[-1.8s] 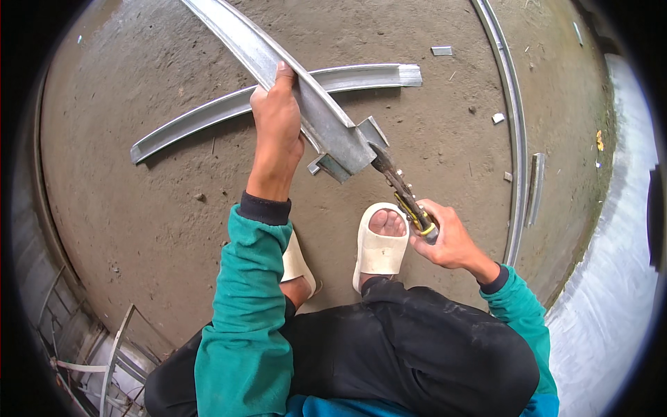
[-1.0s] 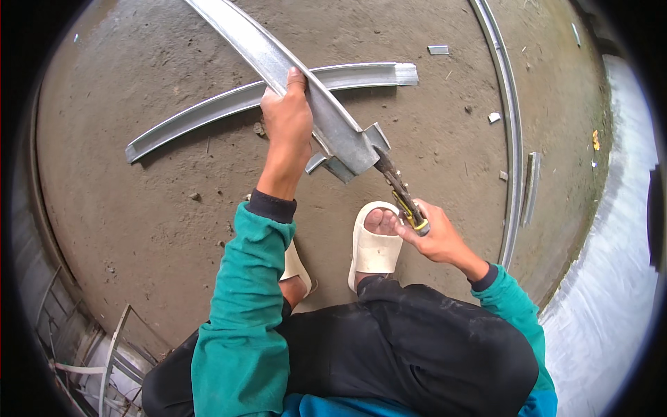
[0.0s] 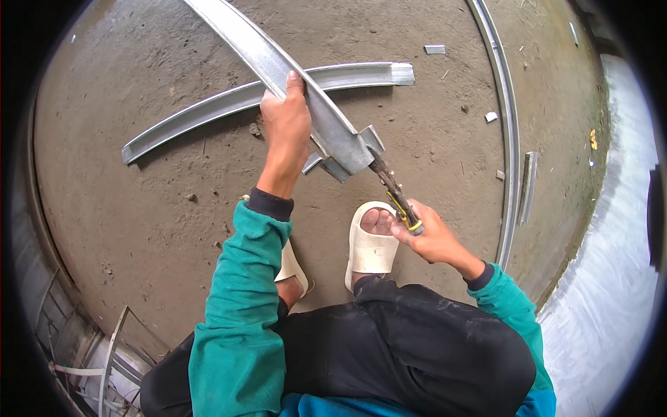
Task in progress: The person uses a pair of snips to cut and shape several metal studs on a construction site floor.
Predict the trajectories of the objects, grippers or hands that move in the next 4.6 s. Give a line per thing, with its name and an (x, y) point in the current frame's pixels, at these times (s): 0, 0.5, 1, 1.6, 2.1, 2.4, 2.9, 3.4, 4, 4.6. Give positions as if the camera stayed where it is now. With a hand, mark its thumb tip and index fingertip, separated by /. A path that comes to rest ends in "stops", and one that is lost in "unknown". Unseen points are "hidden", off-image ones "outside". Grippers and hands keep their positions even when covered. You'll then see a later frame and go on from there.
silver metal stud with notched end tabs: (289, 76) (287, 75) (282, 75) (246, 66) (221, 65) (216, 61) (220, 80) (271, 63) (284, 63) (296, 54)
tin snips with yellow and black handles: (395, 192) (396, 188) (394, 193) (379, 189) (413, 182) (418, 201) (412, 210) (395, 225) (406, 219) (407, 211)
left hand: (293, 73)/(302, 78) (293, 72)/(302, 77) (289, 75)/(297, 78) (250, 64)/(273, 67) (231, 75)/(247, 76) (222, 73)/(252, 74) (231, 77)/(250, 66) (290, 49)/(297, 47) (306, 53)/(307, 52) (318, 49)/(322, 54)
right hand: (394, 232)/(400, 218) (399, 229)/(404, 213) (397, 241)/(410, 242) (384, 241)/(380, 221) (403, 240)/(409, 228) (428, 259)/(433, 240) (429, 262)/(429, 240) (435, 284)/(409, 248) (444, 275)/(417, 230) (437, 257)/(423, 227)

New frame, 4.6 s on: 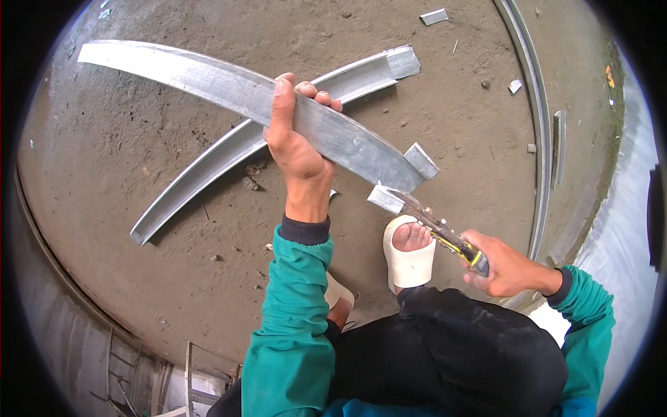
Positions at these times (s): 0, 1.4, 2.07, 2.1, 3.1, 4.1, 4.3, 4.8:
silver metal stud with notched end tabs: (255, 98) (264, 93) (243, 87) (242, 88) (240, 86) (235, 82) (241, 83) (221, 110)
tin snips with yellow and black handles: (440, 229) (450, 201) (451, 194) (451, 193) (446, 199) (454, 188) (467, 212) (440, 244)
left hand: (281, 84)/(291, 78) (256, 56)/(257, 72) (254, 54)/(256, 67) (253, 54)/(256, 67) (268, 55)/(268, 68) (271, 50)/(271, 61) (257, 45)/(258, 59) (193, 71)/(201, 88)
right hand: (475, 278)/(458, 245) (501, 259)/(472, 242) (499, 252)/(482, 227) (498, 247)/(484, 220) (481, 249)/(482, 235) (495, 246)/(478, 231) (509, 268)/(488, 253) (466, 290)/(451, 277)

